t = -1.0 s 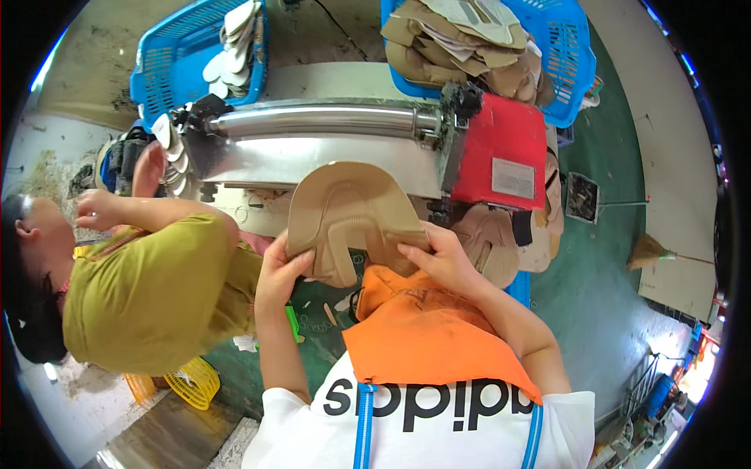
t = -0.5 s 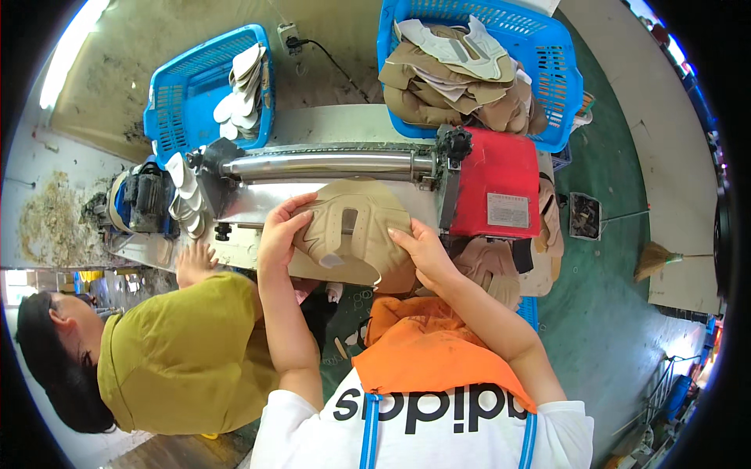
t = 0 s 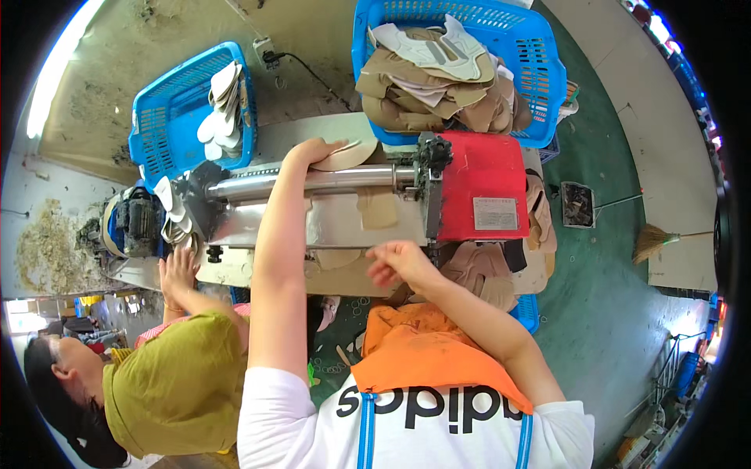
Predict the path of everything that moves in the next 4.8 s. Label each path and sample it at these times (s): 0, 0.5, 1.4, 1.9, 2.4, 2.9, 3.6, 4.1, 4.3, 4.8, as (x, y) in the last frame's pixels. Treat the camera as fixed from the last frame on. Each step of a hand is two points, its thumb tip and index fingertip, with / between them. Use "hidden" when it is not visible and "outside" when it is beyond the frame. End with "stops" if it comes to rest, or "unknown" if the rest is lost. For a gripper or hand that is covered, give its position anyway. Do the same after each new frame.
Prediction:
tan shoe upper: (350, 156) (309, 25) (408, 6) (438, 58) stops
tan shoe upper: (479, 270) (479, 270) (479, 270) (479, 270) (473, 277) (444, 307) (335, 236) (332, 207) (339, 120) outside
left hand: (332, 153)/(316, 148) outside/(295, 2) (348, 161)/(339, 150) (354, 164)/(347, 160) (377, 164)/(379, 148) (410, 313)/(425, 277) (300, 209)/(308, 200) (325, 153)/(307, 147) (321, 120)/(310, 110) outside
right hand: (378, 254)/(371, 260) (440, 291)/(431, 292) outside (537, 130)/(546, 119) (489, 273)/(502, 265) (471, 300)/(474, 290) (360, 230)/(353, 213) (355, 260)/(350, 250) (417, 313)/(414, 311) (496, 285)/(496, 281)

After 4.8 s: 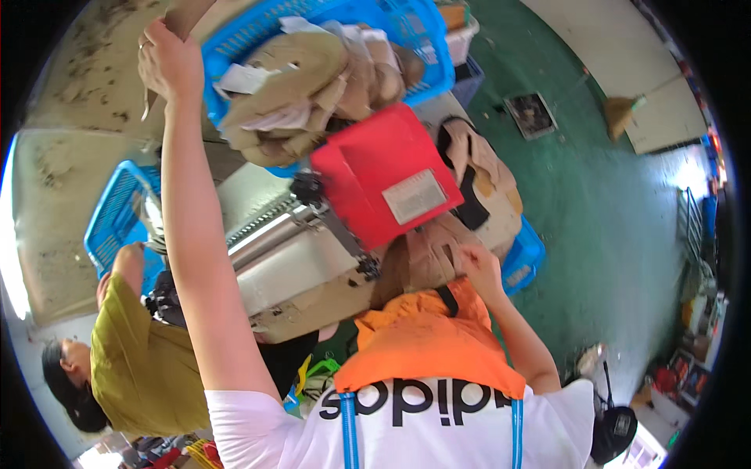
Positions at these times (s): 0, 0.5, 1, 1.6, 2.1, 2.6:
tan shoe upper: (182, 21) (295, 65) stops
tan shoe upper: (425, 256) (438, 252) (338, 306) (276, 280) (216, 163) (266, 22)
left hand: (188, 30)/(165, 23) (422, 299)/(416, 279) (326, 318)/(312, 296) (235, 268)/(223, 254) (186, 166)/(176, 155) (226, 23)/outside
right hand: (462, 256)/(462, 250) (460, 238)/(470, 226) (408, 296)/(399, 262) (300, 267)/(291, 248) (457, 263)/(456, 257) (476, 271)/(477, 266)

